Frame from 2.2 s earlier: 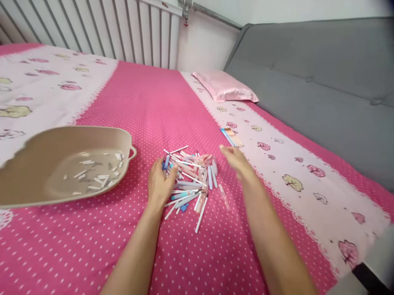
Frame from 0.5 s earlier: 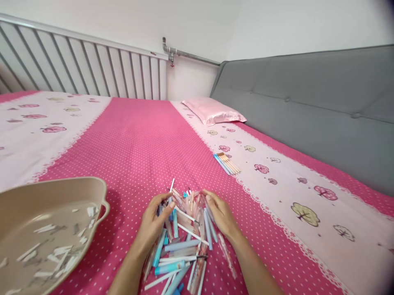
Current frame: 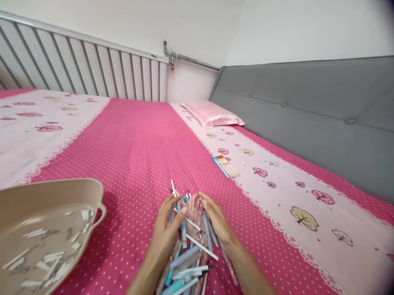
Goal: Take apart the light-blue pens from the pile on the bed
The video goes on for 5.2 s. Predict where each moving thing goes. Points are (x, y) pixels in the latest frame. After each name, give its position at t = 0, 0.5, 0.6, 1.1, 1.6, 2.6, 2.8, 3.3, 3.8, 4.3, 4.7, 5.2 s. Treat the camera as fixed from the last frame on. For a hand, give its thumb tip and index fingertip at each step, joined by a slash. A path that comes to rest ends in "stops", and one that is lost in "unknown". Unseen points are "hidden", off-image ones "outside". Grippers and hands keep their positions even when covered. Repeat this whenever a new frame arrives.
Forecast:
pile of pen parts: (190, 246) (190, 249) (190, 249) (187, 254) (190, 248) stops
pale blue pen barrel: (212, 233) (212, 236) (211, 236) hidden hidden (216, 231) (216, 231) (219, 236) (216, 222) (205, 208) (180, 200) (162, 207)
left hand: (184, 207)/(182, 198) (185, 208)/(182, 197) (185, 208)/(182, 196) (185, 208)/(182, 197) (185, 206)/(182, 197) (175, 199)/(179, 196) (166, 198)/(173, 194) (165, 199)/(170, 192) (174, 200)/(174, 193) (198, 219)/(197, 206) (176, 207)/(179, 199) (170, 206)/(162, 208)
right hand: (203, 199)/(198, 192) (202, 203)/(193, 192) (202, 205)/(191, 193) (192, 222)/(182, 197) (204, 204)/(193, 190) (220, 193)/(213, 191) (212, 201)/(209, 198) (212, 227)/(214, 218) (214, 220)/(212, 209) (205, 213)/(207, 202) (201, 214)/(203, 200) (200, 213)/(199, 205)

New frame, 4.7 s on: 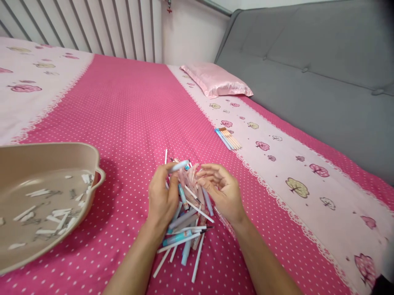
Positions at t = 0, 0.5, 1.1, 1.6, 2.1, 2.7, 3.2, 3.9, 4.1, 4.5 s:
pile of pen parts: (188, 209) (188, 209) (188, 209) (188, 209) (188, 209) (188, 209) (188, 209) (188, 209) (188, 209) (183, 201)
pale blue pen barrel: (179, 166) (160, 174) (158, 176) (162, 175) (184, 184) (188, 176) (190, 177) (192, 179) (182, 175) (145, 162)
white ink refill: (166, 159) (166, 159) (168, 163) (180, 154) (215, 170) (238, 164) (229, 168) (207, 174) (194, 167) (144, 150)
left hand: (174, 173)/(177, 167) (168, 173)/(160, 176) (163, 177)/(160, 179) (168, 171)/(167, 171) (191, 182)/(191, 180) (190, 178)/(188, 178) (192, 179)/(190, 179) (197, 183)/(197, 176) (186, 175)/(188, 171) (148, 162)/(152, 163)
right hand: (199, 180)/(202, 167) (199, 179)/(197, 172) (196, 182)/(194, 175) (200, 178)/(200, 170) (213, 168)/(208, 168) (237, 166)/(263, 148) (229, 169)/(248, 150) (211, 176)/(209, 160) (212, 176)/(215, 152) (171, 248)/(169, 229)

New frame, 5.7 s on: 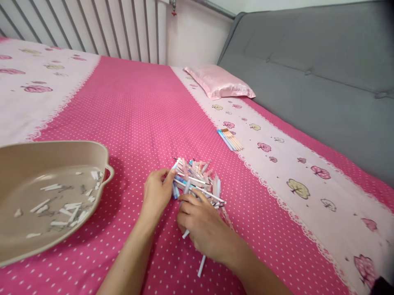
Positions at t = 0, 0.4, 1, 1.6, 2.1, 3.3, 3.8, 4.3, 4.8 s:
pile of pen parts: (197, 190) (199, 192) (205, 203) stops
pale blue pen barrel: (173, 170) (176, 166) (170, 163) (166, 161) (166, 161) (169, 161) (190, 173) stops
white ink refill: (177, 163) (180, 157) (172, 153) (166, 150) (166, 149) (171, 149) (203, 166) (205, 172) (206, 174)
bright blue pen barrel section: hidden (193, 222) (195, 222) (195, 222) (195, 222) (212, 184) (225, 173) (227, 177) (227, 178)
left hand: (177, 169)/(178, 179) (179, 167)/(180, 172) (174, 163)/(177, 166) (168, 162)/(171, 159) (167, 163)/(170, 160) (172, 162)/(174, 160) (197, 174)/(197, 169) (195, 175)/(197, 171) (194, 175)/(196, 170)
right hand: (186, 222)/(184, 231) (192, 211)/(191, 207) (220, 179)/(216, 173) (210, 187)/(208, 183) (204, 223)/(200, 220) (214, 189)/(215, 183) (223, 173)/(216, 165) (220, 176)/(220, 171) (218, 178)/(216, 176)

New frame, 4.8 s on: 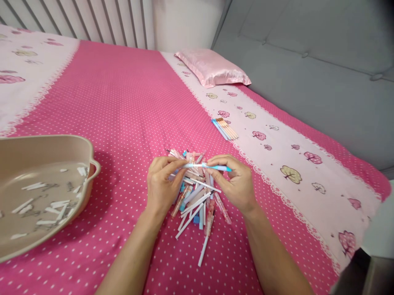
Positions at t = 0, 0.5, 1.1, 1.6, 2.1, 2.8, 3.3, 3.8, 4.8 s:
pale blue pen barrel: (183, 166) (187, 168) (187, 169) (188, 170) stops
bright blue pen barrel section: (219, 168) (214, 169) (212, 171) (212, 171) (214, 173) stops
left hand: (186, 167)/(188, 162) (188, 168)/(190, 164) (190, 170)/(193, 166) (192, 171)/(194, 166) stops
right hand: (210, 168)/(208, 166) (207, 170)/(205, 168) (204, 173)/(202, 171) (204, 173)/(203, 168) (205, 173)/(203, 167) (199, 177)/(203, 165) (203, 174)/(202, 164) (204, 173)/(203, 162) (201, 173)/(201, 162)

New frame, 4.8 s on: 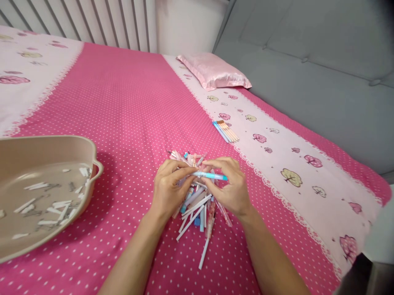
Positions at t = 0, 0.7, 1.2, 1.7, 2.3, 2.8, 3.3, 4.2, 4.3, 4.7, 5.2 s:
pale blue pen barrel: (191, 174) (191, 174) (191, 174) (192, 175) (191, 174) (193, 177) (193, 178) (175, 165) (168, 163) (164, 158) (165, 158)
bright blue pen barrel section: (215, 176) (215, 178) (215, 177) (216, 178) (214, 176) (214, 178) (213, 178) (193, 152) (181, 144) (163, 138) (161, 138)
left hand: (195, 174)/(198, 169) (195, 174)/(199, 170) (195, 174)/(199, 170) (197, 175)/(200, 172) (197, 176)/(200, 170) (198, 178)/(199, 174) (197, 177)/(196, 178) (180, 165)/(177, 161) (174, 161)/(170, 158) (169, 157)/(167, 156) (170, 158)/(168, 156)
right hand: (203, 175)/(203, 164) (200, 178)/(205, 162) (203, 175)/(202, 164) (203, 176)/(204, 164) (203, 175)/(202, 166) (204, 177)/(202, 165) (201, 178)/(202, 163) (214, 168)/(218, 156) (212, 170)/(211, 162) (184, 196)/(182, 192) (188, 193)/(183, 194)

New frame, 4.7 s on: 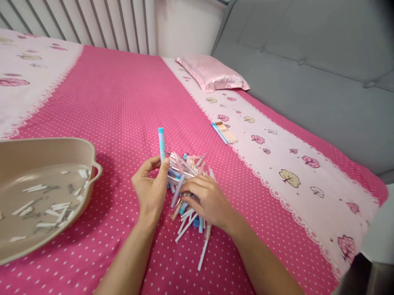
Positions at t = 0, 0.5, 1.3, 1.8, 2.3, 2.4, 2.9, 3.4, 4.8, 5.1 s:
pale blue pen barrel: (163, 160) (164, 160) (164, 160) (164, 160) (172, 162) (177, 164) (190, 173) (193, 171) (181, 165) (181, 166)
bright blue pen barrel section: (162, 140) (160, 140) (162, 141) (163, 141) (174, 143) (183, 145) (209, 165) (211, 165) (174, 150) (171, 150)
small blue pen cap: hidden hidden hidden (192, 193) (201, 175) (209, 166) (232, 157) (227, 160) (168, 137) (164, 138)
left hand: (168, 159)/(166, 157) (169, 159)/(167, 157) (170, 159)/(167, 157) (170, 159)/(167, 157) (177, 162)/(174, 160) (181, 165)/(179, 162) (194, 175)/(195, 171) (193, 174)/(195, 171) (189, 169)/(182, 165) (189, 168)/(180, 166)
right hand: (183, 197)/(181, 194) (187, 194)/(182, 195) (192, 194)/(183, 193) (193, 194)/(187, 196) (204, 174)/(199, 169) (213, 167)/(209, 161) (235, 160)/(236, 153) (229, 163)/(232, 155) (193, 183)/(193, 171) (190, 183)/(189, 177)

